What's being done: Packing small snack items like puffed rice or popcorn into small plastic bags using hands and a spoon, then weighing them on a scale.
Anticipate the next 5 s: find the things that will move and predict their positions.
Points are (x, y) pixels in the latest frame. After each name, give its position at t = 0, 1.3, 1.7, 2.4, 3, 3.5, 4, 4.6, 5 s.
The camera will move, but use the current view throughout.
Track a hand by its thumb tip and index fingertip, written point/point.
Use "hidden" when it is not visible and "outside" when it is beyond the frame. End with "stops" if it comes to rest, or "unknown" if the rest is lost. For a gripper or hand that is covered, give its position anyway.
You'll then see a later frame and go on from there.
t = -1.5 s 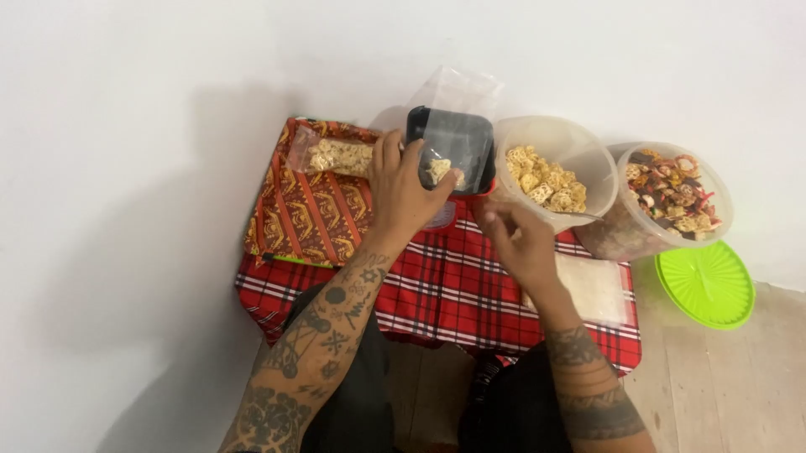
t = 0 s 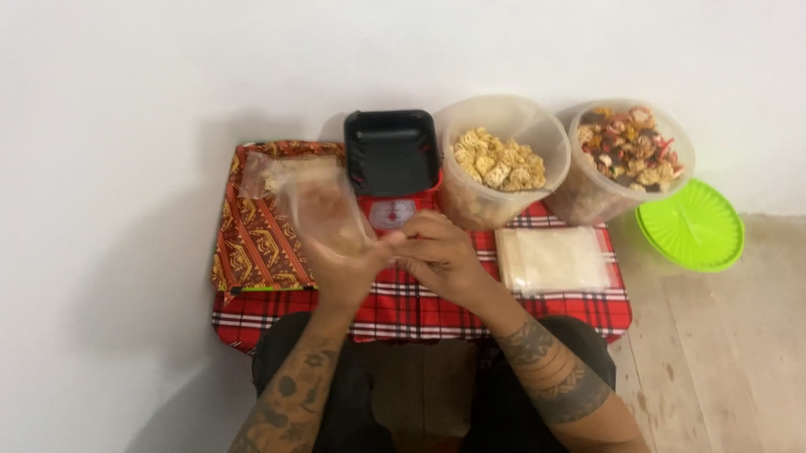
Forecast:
small clear plastic bag: (330, 220) (355, 213) (376, 216) (407, 239) (411, 247) stops
metal spoon: (526, 191) (515, 177) (514, 178) (531, 175) (521, 171) (522, 178) (445, 226) stops
left hand: (408, 236)/(312, 186) (378, 233)/(342, 182) (395, 243)/(361, 188) (422, 270)/(398, 206) (419, 269)/(400, 219) (420, 263)/(399, 222) (416, 262)/(397, 212) (410, 272)/(408, 209) (407, 276)/(408, 213)
right hand: (388, 256)/(385, 254) (533, 165)/(526, 166) (539, 163)/(530, 172) (580, 163)/(566, 164) (578, 163)/(564, 158) (575, 165)/(562, 161) (454, 221)/(451, 216) (485, 212)/(476, 202) (453, 228)/(448, 224)

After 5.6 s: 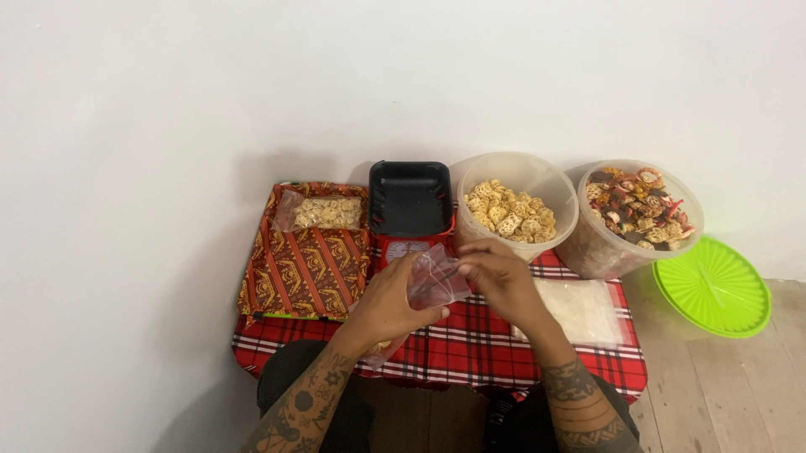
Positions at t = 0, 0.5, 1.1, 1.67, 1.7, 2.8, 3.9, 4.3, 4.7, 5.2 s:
small clear plastic bag: (426, 289) (420, 280) (418, 284) (417, 284) (417, 284) (420, 285) (438, 293) (437, 303) stops
metal spoon: (443, 276) (463, 259) (540, 225) (521, 227) (520, 227) (553, 219) (461, 276) (447, 289) (445, 284) hidden
left hand: (440, 316)/(421, 256) (439, 306)/(418, 254) (432, 308)/(409, 251) (431, 309)/(410, 253) (431, 310)/(410, 253) (431, 306)/(416, 258) (434, 322)/(430, 258) (434, 326)/(437, 268) stops
right hand: (459, 271)/(453, 266) (508, 240)/(501, 247) (570, 208)/(567, 207) (535, 216)/(531, 221) (532, 218)/(529, 223) (600, 214)/(594, 212) (475, 276)/(467, 271) (459, 285)/(454, 281) (455, 282)/(450, 277) (441, 298)/(438, 291)

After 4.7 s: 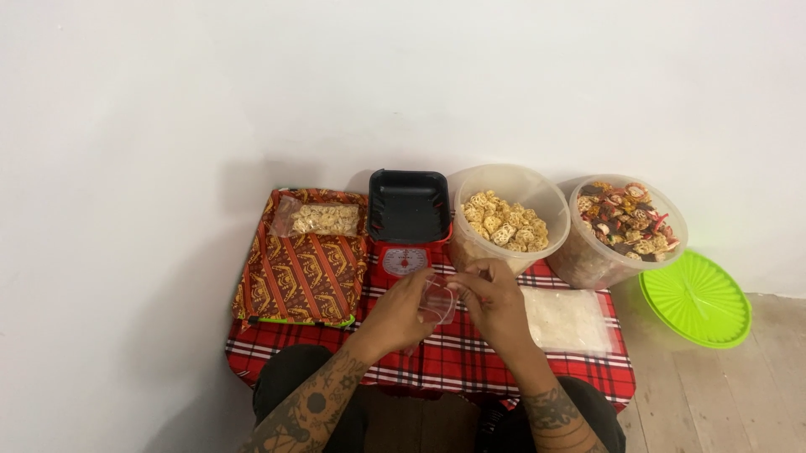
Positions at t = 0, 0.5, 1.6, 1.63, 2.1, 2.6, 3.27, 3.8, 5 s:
small clear plastic bag: (435, 306) (434, 306) (434, 307) (434, 307) (434, 306) (432, 305) (426, 303) (423, 301) (420, 294)
metal spoon: (443, 288) hidden hidden hidden hidden (447, 286) (541, 235) (522, 245) (533, 244)
left hand: (431, 325)/(431, 271) (426, 325)/(432, 270) (427, 325)/(432, 269) (427, 325)/(432, 270) (429, 324)/(430, 269) (429, 324)/(429, 268) (426, 320)/(421, 267) (425, 317)/(419, 265) (424, 312)/(414, 255)
right hand: (454, 286)/(449, 281) (440, 302)/(437, 295) (447, 296)/(442, 294) (447, 297)/(442, 295) (447, 295)/(441, 292) (462, 280)/(456, 276) (590, 241)/(584, 234) (527, 250)/(525, 247) (549, 247)/(547, 239)

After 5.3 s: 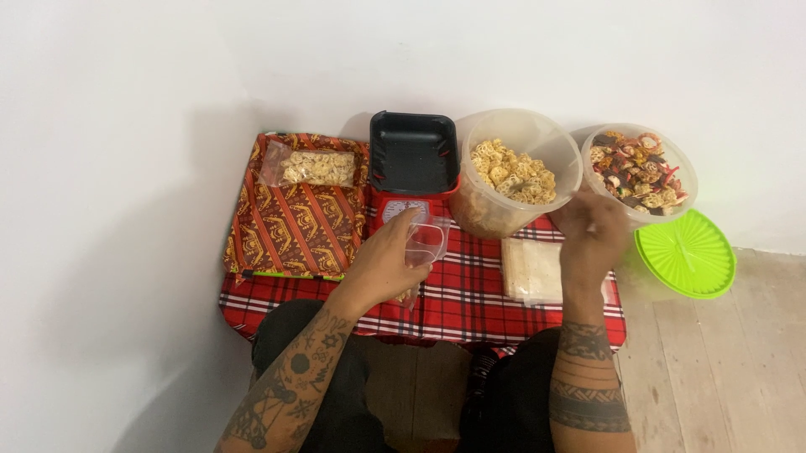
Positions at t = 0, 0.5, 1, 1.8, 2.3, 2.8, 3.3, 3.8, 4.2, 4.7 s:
small clear plastic bag: (422, 252) (422, 248) (398, 219) (419, 136) stops
left hand: (424, 270)/(415, 212) (428, 270)/(416, 209) (422, 223)/(364, 173) (423, 195)/(376, 146) (384, 247)/(400, 226) (393, 305)/(393, 266) stops
right hand: (577, 200)/(571, 192) (563, 197)/(589, 191) (413, 280)/(413, 244) (438, 182)/(473, 146) (504, 285)/(498, 278) (475, 298)/(471, 286) (474, 296)/(472, 285) (474, 295)/(472, 285) (475, 294)/(472, 285) (486, 287)/(474, 283)

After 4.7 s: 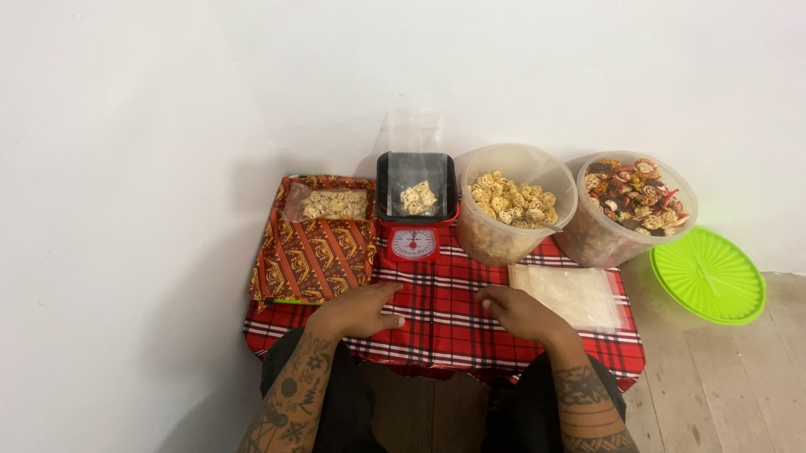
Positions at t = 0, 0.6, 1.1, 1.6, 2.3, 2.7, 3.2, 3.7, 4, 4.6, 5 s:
small clear plastic bag: (416, 166) (416, 166) (416, 166) (420, 159) (425, 155) (419, 175) (384, 237) (367, 241) (370, 240) (382, 241) (390, 246)
metal spoon: (539, 225) (539, 225) (539, 225) (539, 225) (539, 225) (539, 225) (539, 225) (539, 225) (526, 216) (532, 208) (534, 212)
left hand: (396, 320)/(396, 286) (385, 385)/(425, 327) (382, 233)/(394, 235) (423, 206)/(394, 185) (419, 204)/(400, 178) (429, 234)/(383, 195) (441, 264)/(362, 206) (384, 238)/(347, 202) (387, 240)/(355, 205) (404, 245)/(373, 207) (416, 254)/(384, 211)
right hand: (488, 304)/(478, 301) (481, 312)/(480, 305) (484, 265)/(489, 295) (452, 211)/(450, 202) (451, 185)/(457, 185) (457, 213)/(459, 211) (425, 287)/(422, 280) (582, 208)/(603, 201) (522, 228)/(535, 216) (550, 206)/(549, 206) (567, 206)/(558, 212)

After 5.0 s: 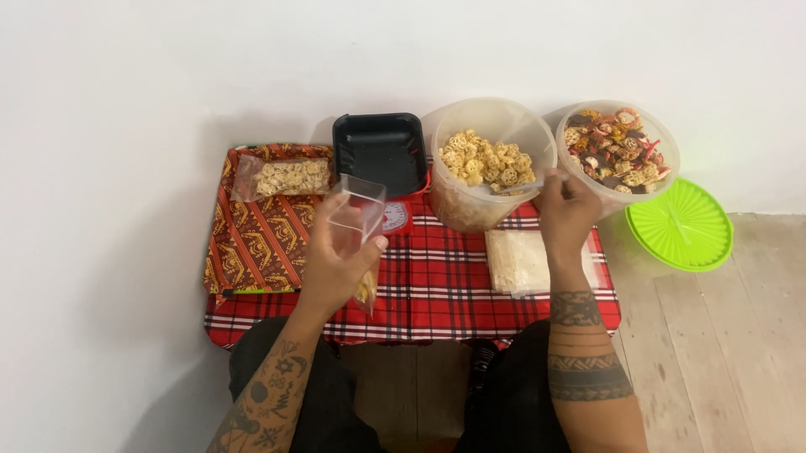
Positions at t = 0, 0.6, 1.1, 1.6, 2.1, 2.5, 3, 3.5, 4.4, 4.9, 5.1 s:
small clear plastic bag: (358, 237) (395, 252) (390, 248) (394, 250) (399, 247) (401, 248) (411, 260) (413, 264) stops
metal spoon: (516, 187) (504, 182) (510, 183) (512, 188) (537, 184) (433, 234) (415, 249) (414, 248) (420, 253) (415, 258) (422, 252)
left hand: (388, 242)/(349, 193) (416, 276)/(393, 220) (415, 272)/(387, 214) (417, 282)/(392, 221) (417, 268)/(395, 223) (427, 267)/(402, 226) (424, 288)/(407, 234) (424, 292)/(409, 243) stops
right hand: (551, 176)/(540, 183) (528, 177)/(526, 181) (545, 176)/(535, 184) (558, 173)/(549, 186) (595, 178)/(583, 172) (468, 224)/(462, 220) (429, 255)/(423, 247) (429, 244)/(428, 239) (430, 255)/(424, 252) (425, 263)/(422, 257) (437, 246)/(434, 241)

